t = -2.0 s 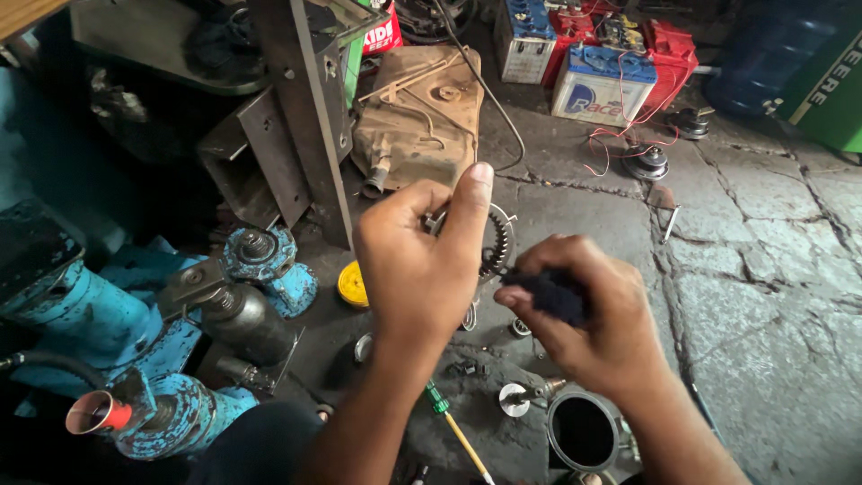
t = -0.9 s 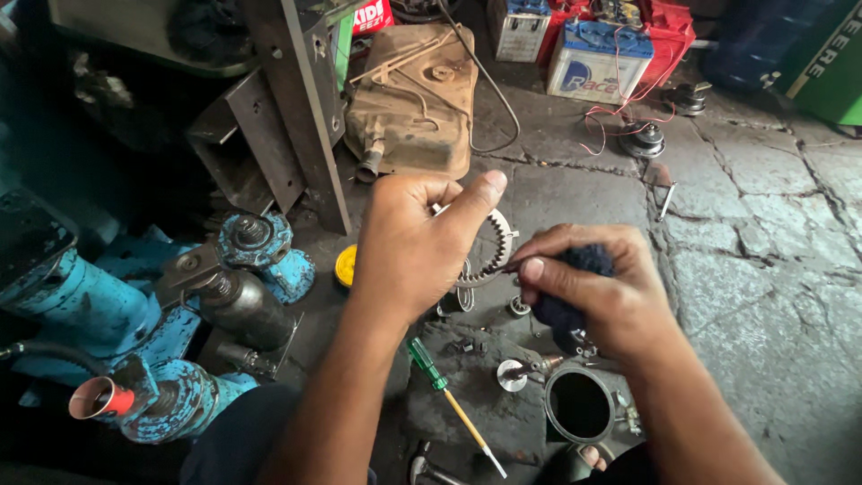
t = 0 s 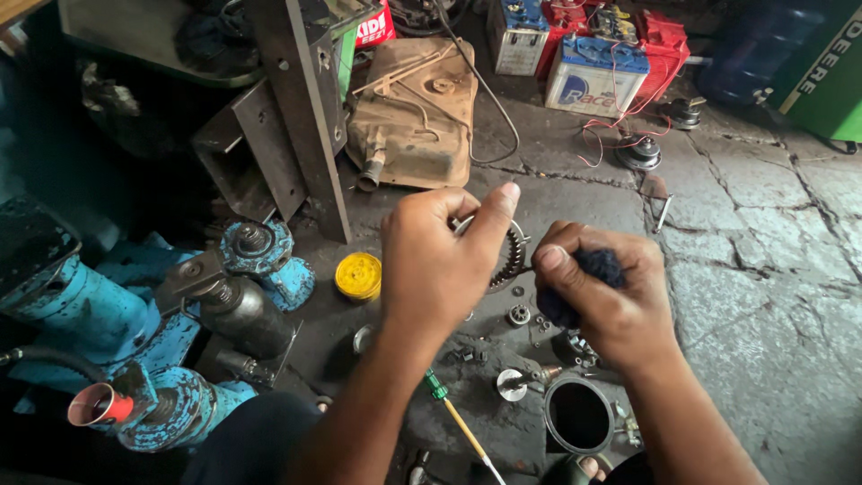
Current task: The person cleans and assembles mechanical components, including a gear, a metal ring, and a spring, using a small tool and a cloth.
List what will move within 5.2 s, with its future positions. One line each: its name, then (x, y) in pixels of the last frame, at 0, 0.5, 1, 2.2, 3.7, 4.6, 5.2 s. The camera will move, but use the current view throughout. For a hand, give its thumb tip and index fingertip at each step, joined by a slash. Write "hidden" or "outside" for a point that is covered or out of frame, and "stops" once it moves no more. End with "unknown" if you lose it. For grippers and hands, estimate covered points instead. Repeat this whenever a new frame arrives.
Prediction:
metal ring gear with internal teeth: (488, 251) (499, 245) (502, 244) (523, 238) (505, 237) (521, 237) (499, 233)
dark blue cloth: (576, 283) (583, 274) (577, 273) (617, 269) (611, 258) (616, 276) (616, 265)
thin metal wire tool: (528, 268) (541, 248) (543, 236) (608, 223) (564, 226) (598, 237) (561, 227)
left hand: (510, 190)/(483, 235) (506, 180)/(487, 233) (501, 180)/(492, 247) (522, 166)/(518, 233) (513, 170)/(504, 221) (518, 166)/(526, 222) (509, 167)/(497, 210)
right hand: (541, 260)/(540, 278) (558, 234)/(554, 258) (559, 224)/(547, 244) (661, 193)/(628, 235) (574, 216)/(576, 241) (665, 214)/(619, 247) (576, 222)/(586, 242)

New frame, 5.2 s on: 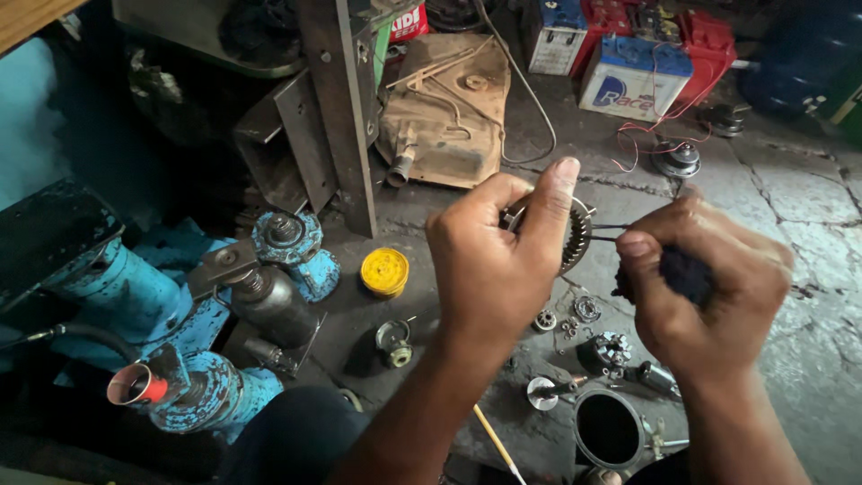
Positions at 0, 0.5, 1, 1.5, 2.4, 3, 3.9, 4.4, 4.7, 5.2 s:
metal ring gear with internal teeth: (550, 236) (554, 232) (561, 249) (556, 253) (589, 249) (544, 227) (523, 308) (536, 315) (522, 308) (537, 316)
dark blue cloth: (673, 276) (679, 286) (663, 285) (657, 290) (728, 339) (691, 287) (623, 347) (630, 365) (607, 328) (619, 367)
thin metal wire tool: (614, 233) (618, 242) (608, 254) (643, 259) (716, 269) (618, 236) (581, 318) (605, 313) (566, 305) (606, 319)
left hand: (566, 168)/(548, 212) (586, 172)/(553, 210) (550, 174)/(567, 208) (545, 174)/(552, 222) (610, 162)/(598, 229) (552, 149)/(547, 214) (529, 252)/(506, 300) (540, 258)/(523, 307) (526, 259)/(516, 298) (538, 271)/(524, 306)
right hand: (632, 229)/(640, 250) (637, 241)/(643, 260) (626, 248)/(623, 273) (627, 257)/(620, 277) (810, 287)/(761, 328) (668, 235)/(652, 262) (616, 303)/(605, 323) (671, 313)/(642, 336) (580, 298)/(578, 317) (665, 312)/(630, 336)

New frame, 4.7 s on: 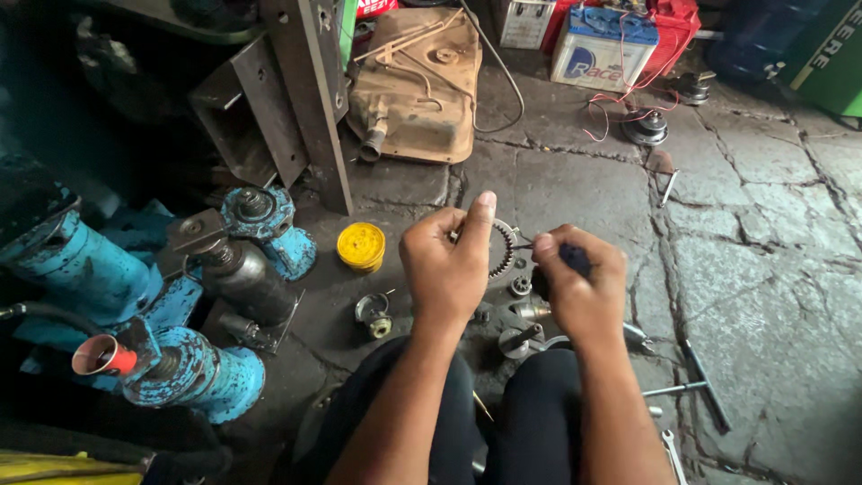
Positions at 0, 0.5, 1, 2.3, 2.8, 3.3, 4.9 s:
metal ring gear with internal teeth: (486, 248) (501, 257) (488, 274) (482, 270) (489, 275) (489, 281) outside
dark blue cloth: (566, 264) (576, 296) (565, 298) (556, 326) (572, 331) (571, 334) hidden
thin metal wire tool: (528, 245) (563, 253) (528, 275) (521, 291) (535, 286) (538, 292) hidden
left hand: (488, 199)/(481, 240) (500, 211)/(489, 249) (490, 228)/(480, 254) (478, 221)/(469, 252) (481, 221)/(481, 265) (487, 227)/(489, 264) (532, 243)/(543, 282)
right hand: (541, 237)/(540, 257) (616, 241)/(585, 267) (544, 271)/(546, 286) (537, 299)/(529, 314) (588, 290)/(564, 311) (587, 296)/(568, 317) unknown

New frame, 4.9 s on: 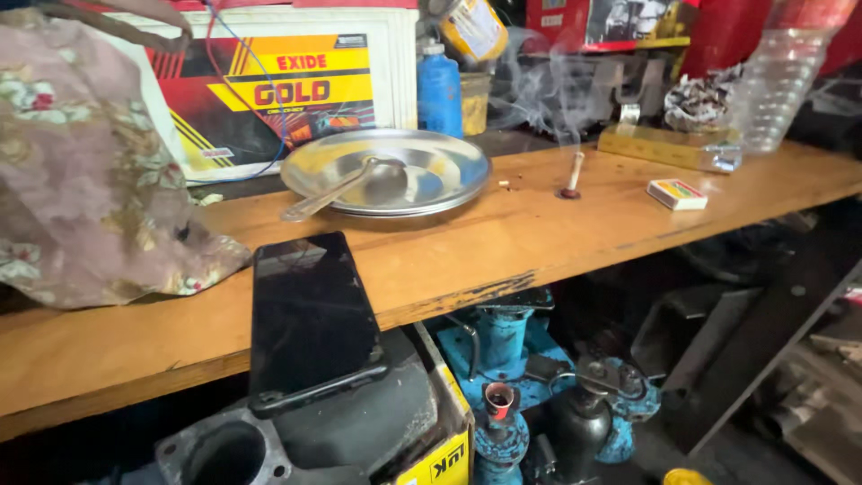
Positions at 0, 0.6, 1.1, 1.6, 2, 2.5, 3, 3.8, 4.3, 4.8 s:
metal ring gear with internal teeth: (0, 0) (697, 361) (595, 312) (637, 330) (646, 339) (647, 340) (643, 336) (654, 344) (663, 351) (658, 345)
dark blue cloth: hidden hidden (682, 373) (713, 392) (718, 401) (710, 399) (705, 402) (725, 411) (760, 430) (723, 402)
thin metal wire tool: hidden hidden (648, 339) (703, 350) (685, 368) (670, 369) (665, 365) (709, 375) (722, 374) (702, 363)
left hand: (709, 320)/(707, 360) (627, 286)/(622, 308) (605, 268)/(586, 305) (655, 288)/(633, 320) (664, 297)/(642, 327) (668, 299)/(643, 330) (663, 297)/(640, 327) (674, 305)/(646, 335) (680, 307)/(667, 340) (671, 299)/(645, 336)

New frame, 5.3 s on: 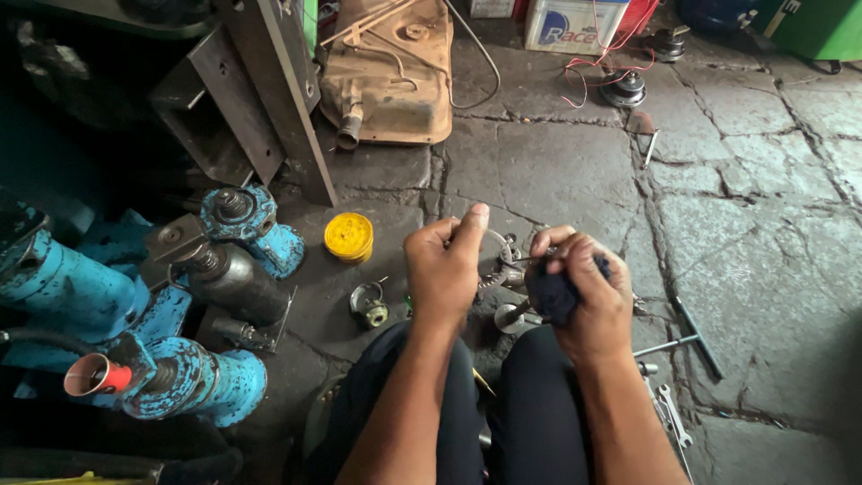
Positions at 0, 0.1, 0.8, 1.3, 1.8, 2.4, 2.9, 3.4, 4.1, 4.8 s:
metal ring gear with internal teeth: (483, 257) (481, 257) (475, 256) (483, 261) (478, 257) (476, 258) (470, 257) (491, 267) (547, 296) (549, 296)
dark blue cloth: (555, 288) (558, 289) (554, 289) (554, 285) (548, 294) (545, 293) (556, 288) (569, 320) (587, 354) (575, 339)
thin metal wire tool: (531, 259) (535, 260) (522, 269) (530, 260) (512, 274) (501, 279) (529, 258) (540, 280) (601, 333) (657, 340)
left hand: (480, 207)/(472, 257) (476, 208)/(470, 254) (471, 207)/(465, 251) (479, 210)/(476, 254) (475, 209)/(470, 252) (473, 208)/(471, 249) (469, 208)/(464, 251) (490, 219)/(485, 255) (563, 245)/(544, 279) (565, 248)/(540, 283)
right hand: (591, 236)/(559, 267) (613, 235)/(562, 271) (534, 286)/(533, 265) (550, 278)/(539, 253) (537, 278)/(519, 272) (504, 285)/(512, 288) (596, 237)/(555, 212) (575, 331)/(543, 270) (620, 350)/(613, 328) (551, 333)/(585, 322)

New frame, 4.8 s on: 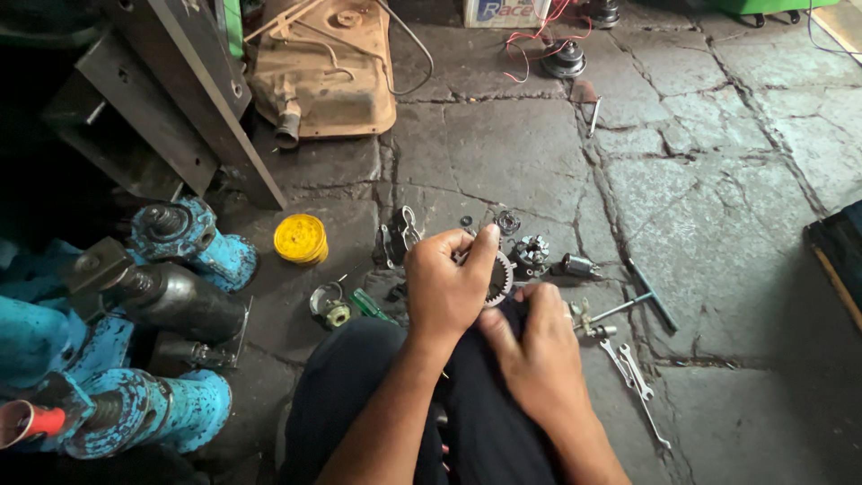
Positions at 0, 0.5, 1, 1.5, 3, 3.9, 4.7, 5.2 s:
metal ring gear with internal teeth: (483, 276) (472, 271) (419, 253) (396, 251) (438, 267) (438, 265) (437, 262) (444, 290)
dark blue cloth: (515, 315) (550, 328) (505, 260) (491, 286) (521, 276) (505, 273) (527, 289) (525, 287)
thin metal wire tool: (589, 306) (630, 306) (535, 286) (445, 268) (480, 262) hidden (481, 269) (483, 266)
left hand: (492, 227)/(475, 265) (474, 220)/(467, 262) (403, 202)/(408, 246) (387, 198)/(390, 238) (432, 207)/(433, 253) (431, 208)/(438, 248) (432, 214)/(433, 249) (469, 241)/(481, 245)
right hand: (492, 313)/(523, 297) (548, 323)/(543, 302) (500, 224)/(493, 217) (458, 270)/(470, 286) (498, 245)/(516, 273) (482, 248)/(501, 266) (536, 229)/(535, 258) (540, 227)/(532, 260)

